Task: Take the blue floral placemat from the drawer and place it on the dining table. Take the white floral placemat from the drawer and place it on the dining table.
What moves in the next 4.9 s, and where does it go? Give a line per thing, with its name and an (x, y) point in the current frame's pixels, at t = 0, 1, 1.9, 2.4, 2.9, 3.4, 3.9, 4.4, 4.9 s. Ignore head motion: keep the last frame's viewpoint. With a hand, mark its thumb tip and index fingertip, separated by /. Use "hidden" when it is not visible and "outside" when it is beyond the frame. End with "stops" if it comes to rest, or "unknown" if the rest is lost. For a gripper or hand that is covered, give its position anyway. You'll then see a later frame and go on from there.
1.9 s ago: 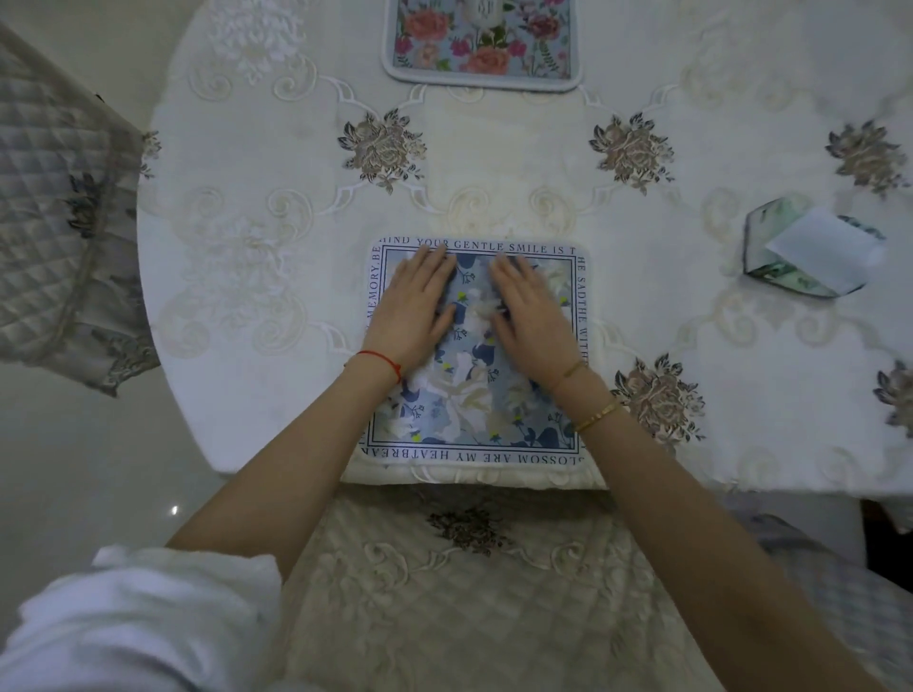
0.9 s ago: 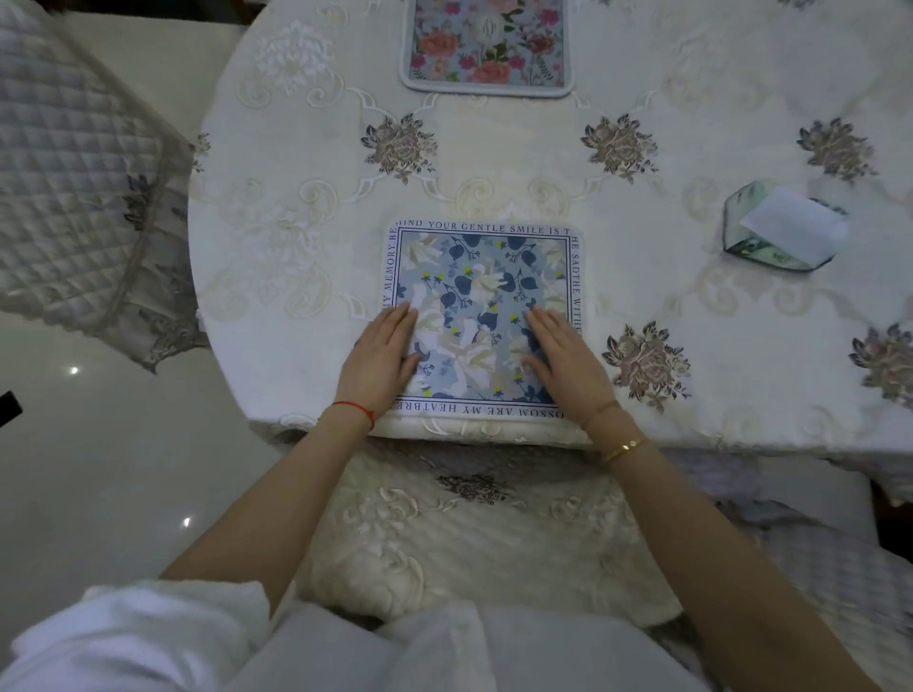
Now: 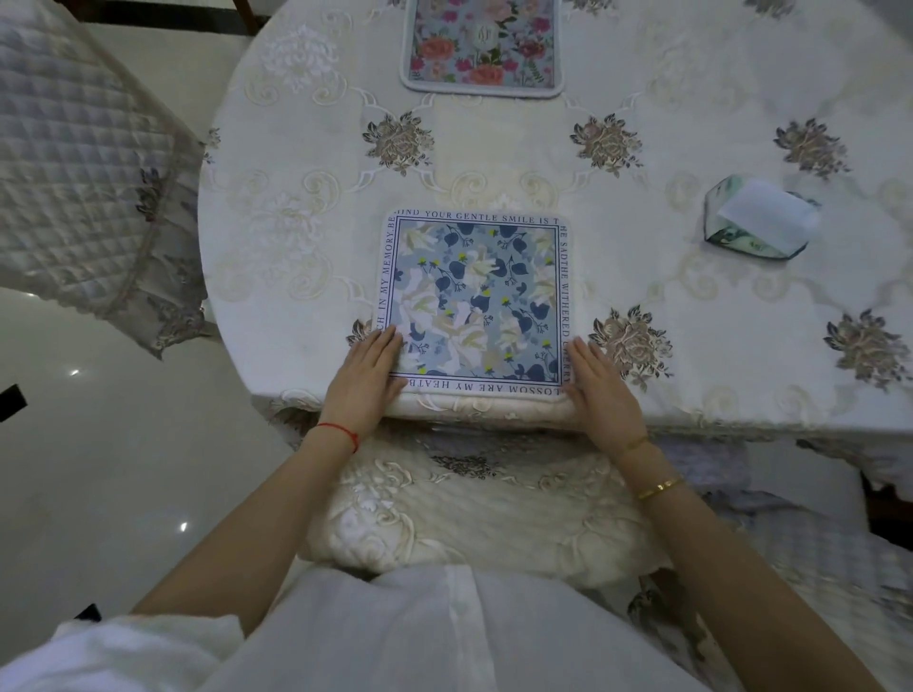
left hand: (402, 377)/(394, 334) (425, 298)/(408, 256) (418, 264)/(403, 222) (419, 304)/(407, 264) (444, 368)/(428, 320) (393, 379)/(385, 341) (425, 401)/(428, 375) (478, 465)/(498, 450) outside
right hand: (567, 382)/(574, 342) (516, 292)/(533, 252) (513, 265)/(531, 226) (538, 312)/(554, 272) (477, 368)/(495, 321) (563, 376)/(577, 340) (636, 446)/(643, 422) (647, 673)/(666, 651) outside

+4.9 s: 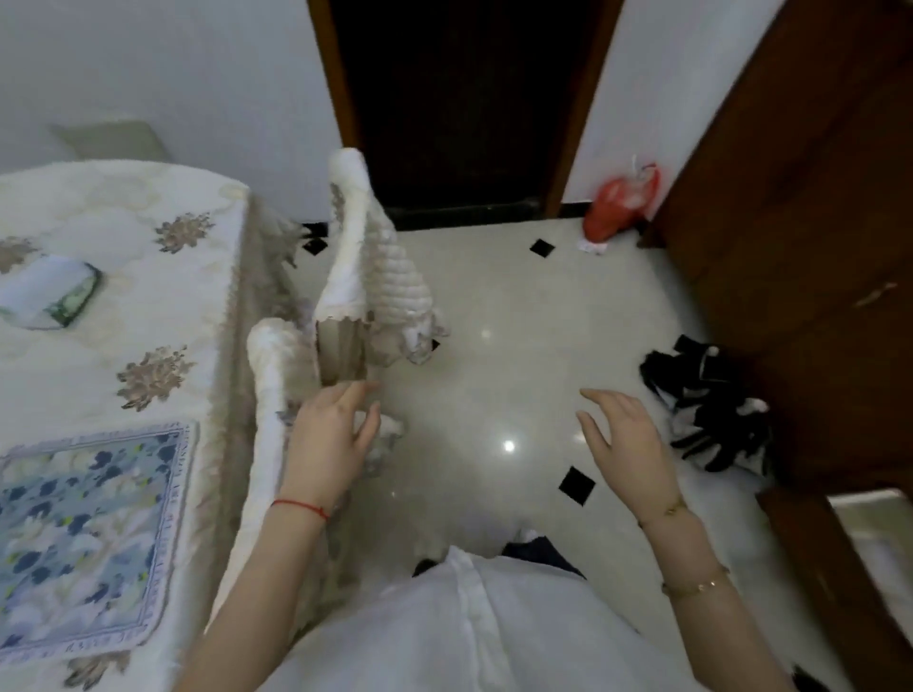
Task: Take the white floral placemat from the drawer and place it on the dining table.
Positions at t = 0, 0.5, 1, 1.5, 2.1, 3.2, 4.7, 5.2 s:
white floral placemat: hidden (912, 605) (912, 605) (912, 605) (912, 605) (904, 609) outside outside
left hand: (373, 405)/(374, 392) (742, 455)/(732, 442) (912, 489)/outside outside outside (843, 551)/(827, 541) outside outside
right hand: (583, 419)/(585, 399) outside outside outside outside outside outside outside

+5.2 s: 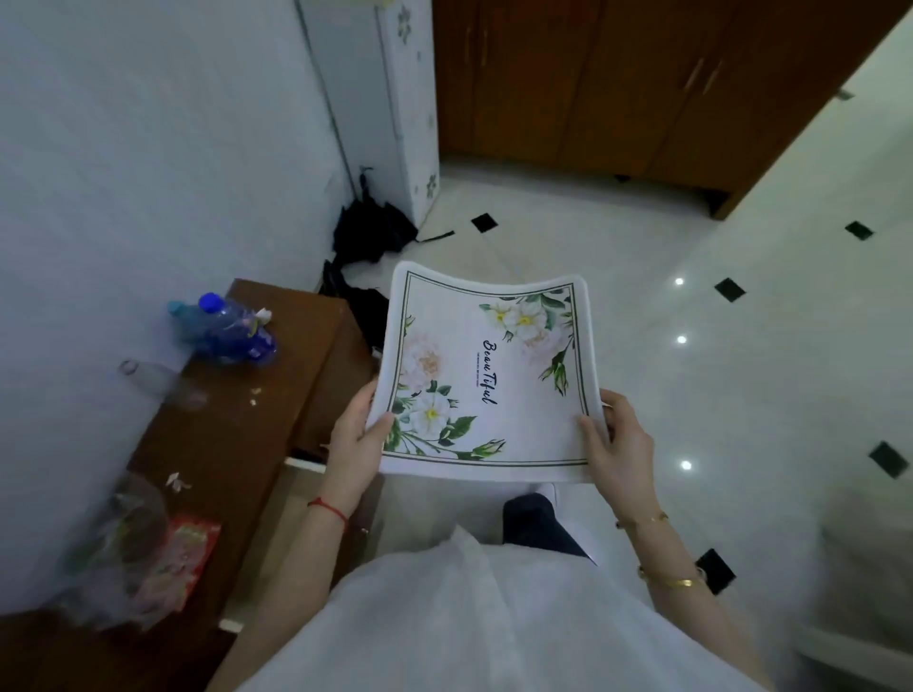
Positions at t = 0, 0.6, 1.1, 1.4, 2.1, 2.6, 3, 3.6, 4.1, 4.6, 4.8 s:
white floral placemat: (489, 375) (810, 303) outside outside outside outside outside outside outside outside outside
left hand: (390, 418)/(393, 380) (705, 291)/(718, 262) (899, 202)/outside outside outside outside outside outside outside outside outside
right hand: (582, 416)/(590, 395) (898, 382)/outside outside outside outside outside outside outside outside outside outside

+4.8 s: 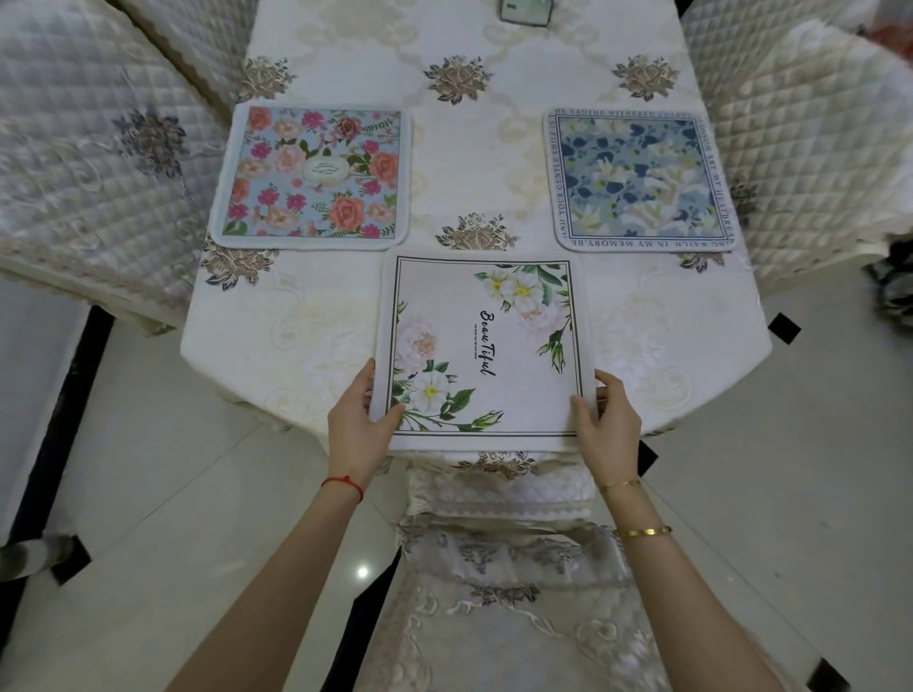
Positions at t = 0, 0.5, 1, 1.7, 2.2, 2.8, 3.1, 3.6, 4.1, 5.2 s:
left hand: (401, 406)/(377, 358) (410, 326)/(405, 289) (440, 281)/(433, 245) (468, 310)/(455, 269) (411, 339)/(396, 299) (414, 385)/(406, 341) (458, 421)/(447, 371) (436, 435)/(423, 387) (449, 355)/(439, 309) (460, 294)/(446, 254)
right hand: (578, 397)/(591, 373) (509, 325)/(518, 296) (474, 287)/(484, 248) (475, 308)/(480, 269) (546, 333)/(556, 294) (550, 387)/(554, 347) (490, 418)/(495, 372) (560, 437)/(564, 395) (484, 350)/(489, 308) (476, 289)/(480, 252)

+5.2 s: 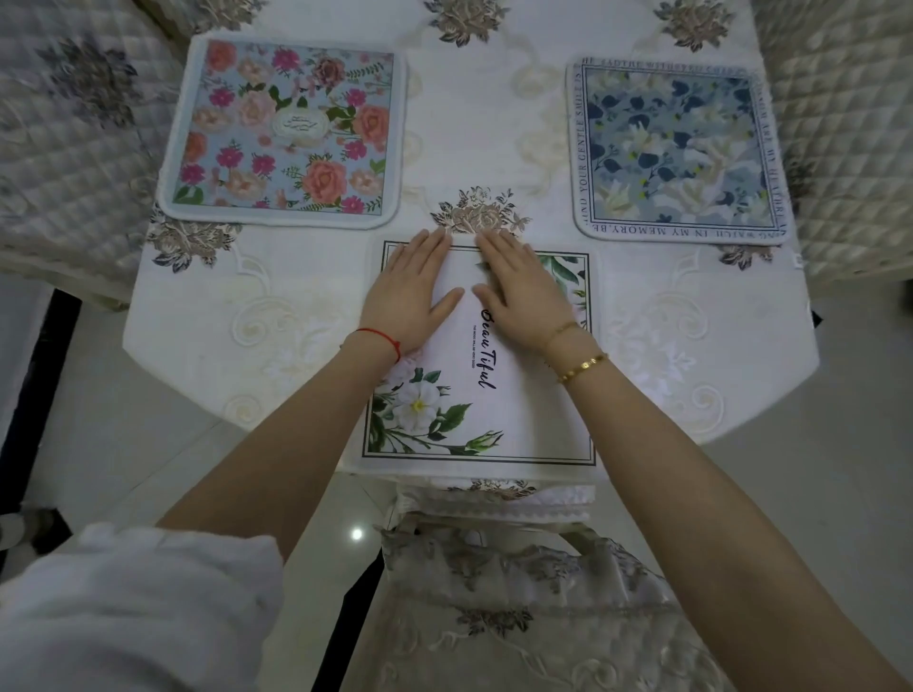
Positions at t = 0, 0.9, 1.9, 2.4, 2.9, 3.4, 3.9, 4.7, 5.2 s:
left hand: (458, 287)/(443, 237) (442, 334)/(425, 281) (408, 431)/(381, 371) (426, 462)/(400, 392) (458, 359)/(443, 300) (415, 345)/(396, 294) (460, 288)/(444, 237) (453, 444)/(428, 377) (389, 488)/(376, 435)
right hand: (478, 283)/(484, 236) (518, 343)/(528, 292) (562, 446)/(584, 391) (560, 468)/(575, 414) (477, 361)/(488, 307) (557, 349)/(571, 298) (480, 282)/(488, 236) (503, 443)/(528, 386) (597, 494)/(612, 447)

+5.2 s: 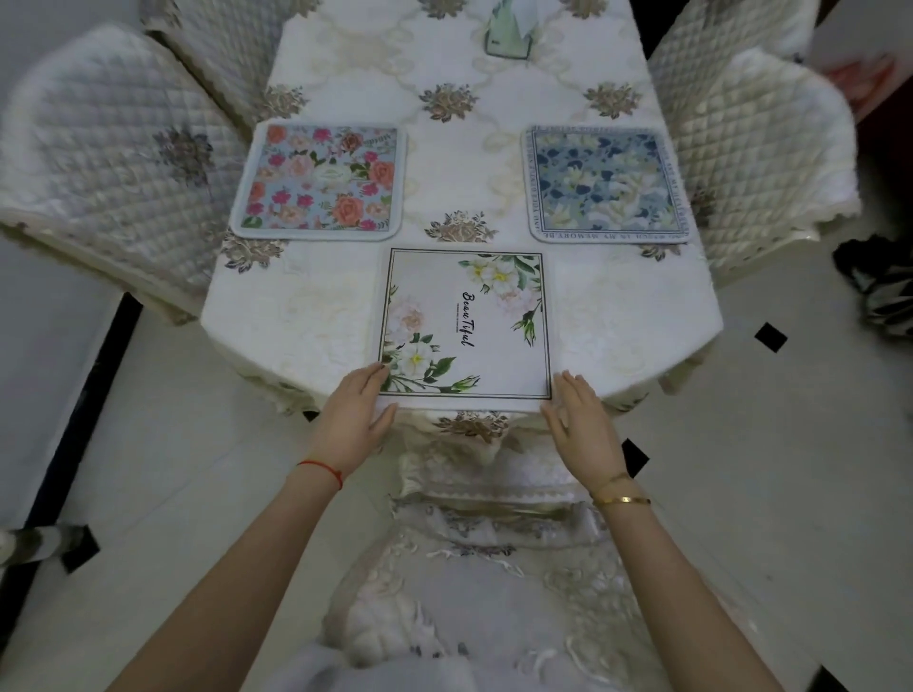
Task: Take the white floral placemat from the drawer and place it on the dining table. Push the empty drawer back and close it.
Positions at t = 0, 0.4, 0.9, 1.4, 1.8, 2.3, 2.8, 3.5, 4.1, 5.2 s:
left hand: (392, 404)/(384, 368) (394, 469)/(393, 437) (400, 608)/(407, 576) outside outside outside outside outside outside outside
right hand: (546, 405)/(558, 375) (580, 475)/(584, 449) outside/(654, 658) outside outside outside outside outside outside outside

